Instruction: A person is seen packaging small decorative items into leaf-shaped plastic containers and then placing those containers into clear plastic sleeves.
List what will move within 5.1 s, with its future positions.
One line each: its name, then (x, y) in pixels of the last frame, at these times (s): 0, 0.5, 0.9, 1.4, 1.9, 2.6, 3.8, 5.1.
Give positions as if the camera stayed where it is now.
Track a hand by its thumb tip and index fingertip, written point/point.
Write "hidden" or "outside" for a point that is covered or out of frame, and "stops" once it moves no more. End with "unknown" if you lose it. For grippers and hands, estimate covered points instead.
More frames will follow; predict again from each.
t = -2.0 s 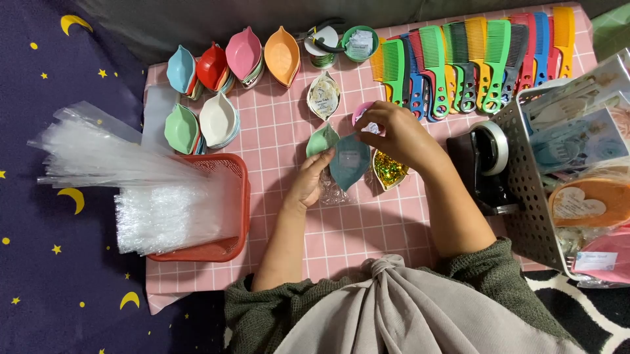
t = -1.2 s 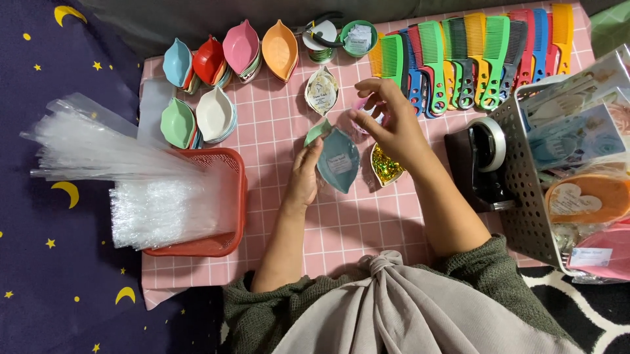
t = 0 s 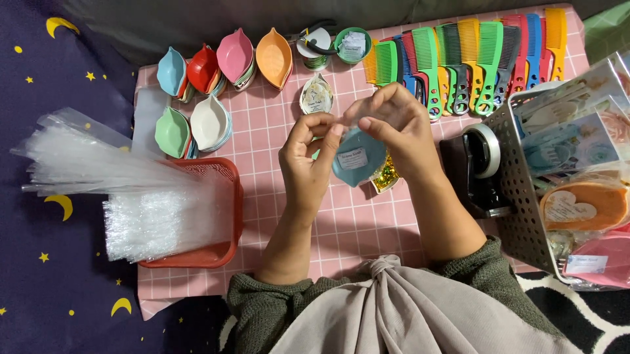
blue leaf-shaped dish in clear plastic sleeve: (357, 157) (354, 154) (345, 157) (345, 156) (348, 160) (344, 157) (347, 158) (343, 154)
left hand: (339, 127)/(339, 118) (321, 128)/(319, 126) (321, 124)/(320, 124) (322, 128)/(325, 118) (334, 131)/(330, 119) (322, 126)/(319, 126) (328, 132)/(324, 130) (329, 129)/(324, 126)
right hand: (354, 121)/(368, 108) (339, 128)/(354, 122) (335, 127)/(334, 111) (337, 126)/(334, 110) (343, 126)/(343, 107) (330, 130)/(328, 128) (336, 125)/(338, 119) (341, 126)/(339, 124)

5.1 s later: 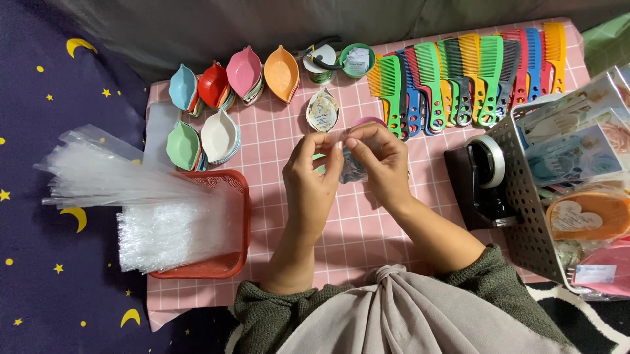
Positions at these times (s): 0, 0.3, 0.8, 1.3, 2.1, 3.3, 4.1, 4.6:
left hand: (338, 143)/(333, 140) (322, 146)/(321, 138) (318, 142)/(318, 136) (324, 140)/(326, 136) (329, 145)/(328, 140) (332, 140)/(332, 141) (343, 147)/(339, 139) (331, 147)/(328, 143)
right hand: (349, 140)/(348, 139) (360, 131)/(358, 131) (347, 139)/(353, 136) (339, 144)/(345, 141) (341, 142)/(345, 118) (339, 146)/(338, 141) (345, 140)/(336, 138) (342, 146)/(340, 139)

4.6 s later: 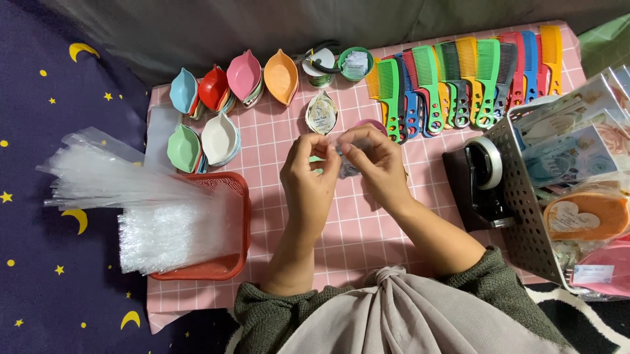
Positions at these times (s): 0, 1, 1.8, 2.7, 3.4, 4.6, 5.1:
right hand: (340, 148)/(338, 141) (350, 141)/(336, 146) (353, 147)/(351, 130) (349, 145)/(341, 143) (356, 143)/(350, 139) (349, 144)/(341, 141) (347, 146)/(343, 144)

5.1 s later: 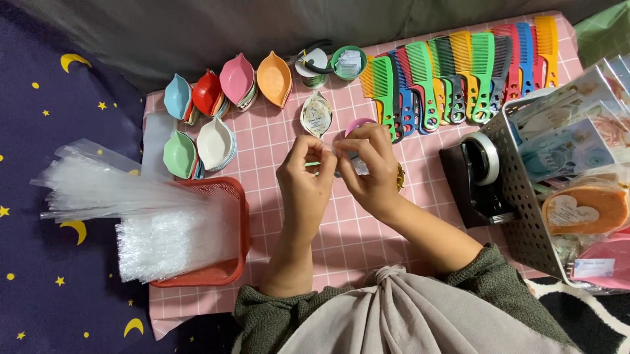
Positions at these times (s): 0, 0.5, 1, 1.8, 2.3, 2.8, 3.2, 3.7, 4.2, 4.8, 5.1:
blue leaf-shaped dish in clear plastic sleeve: (352, 164) (352, 160) (351, 175) (322, 183) (324, 187) (329, 187) (326, 188) (323, 189) (325, 191) (322, 192) (320, 191)
left hand: (325, 150)/(323, 152) (329, 146)/(332, 144) (341, 142)/(352, 126) (292, 164)/(295, 153) (294, 165)/(301, 160) (298, 164)/(306, 165) (295, 165)/(304, 166) (291, 167)/(299, 166) (301, 167)/(309, 167) (294, 167)/(303, 168) (289, 165)/(298, 165)
right hand: (339, 147)/(336, 145) (337, 148)/(336, 142) (344, 138)/(342, 129) (352, 196)/(358, 183) (341, 216)/(368, 172) (337, 206)/(345, 182) (339, 210)/(342, 185) (342, 210)/(344, 184) (335, 209)/(323, 194) (340, 211)/(327, 194) (350, 211)/(338, 193)

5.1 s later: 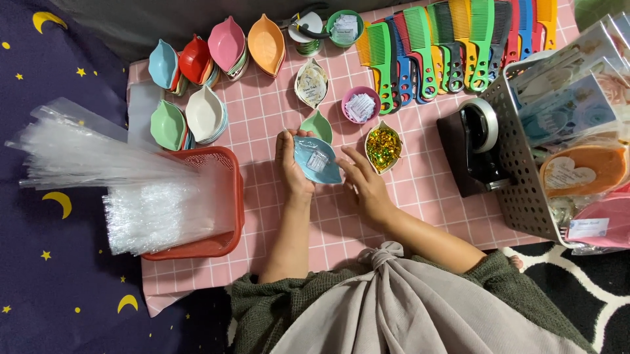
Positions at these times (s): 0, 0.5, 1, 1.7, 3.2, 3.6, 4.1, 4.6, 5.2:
blue leaf-shaped dish in clear plastic sleeve: (317, 160) (317, 160) (319, 160) (352, 179) (370, 181) (383, 185) (379, 189) (380, 181) (386, 187)
gold twist tie: hidden hidden (389, 146) (381, 131) (368, 159) (372, 166) (372, 170) hidden hidden
left hand: (285, 133)/(294, 133) (286, 133)/(295, 134) (289, 132)/(299, 133) (351, 146)/(357, 145) (364, 157)/(369, 162) (370, 169)/(372, 158) (366, 171)/(375, 163) (366, 178)/(372, 174) (382, 186)/(384, 184)
right hand: (348, 180)/(336, 160) (385, 148)/(393, 135) (386, 151)/(387, 150) (384, 134)/(385, 128) (368, 163)/(369, 160) (376, 163)/(376, 161) (380, 169)/(379, 170) (381, 177)/(381, 177) (387, 178)/(389, 170)

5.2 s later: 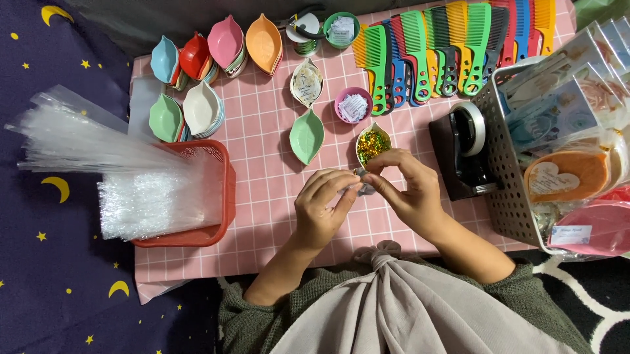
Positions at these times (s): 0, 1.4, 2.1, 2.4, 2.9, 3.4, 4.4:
blue leaf-shaped dish in clear plastic sleeve: (362, 183) (356, 178) (354, 194) (334, 199) (320, 195) (319, 194) (308, 190)
gold twist tie: hidden hidden (340, 176) (319, 177) (301, 180) (299, 178) (285, 171)
left hand: (359, 183)/(360, 180) (356, 183)/(360, 184) (339, 176)/(336, 173) (319, 178)/(313, 177) (300, 179)/(299, 176) (301, 177)/(293, 175) (280, 179)/(271, 162)
right hand: (364, 174)/(365, 167) (362, 179)/(361, 177) (338, 213)/(351, 171) (334, 212)/(335, 178) (324, 217)/(313, 193) (323, 215)/(313, 192) (332, 202)/(332, 179)

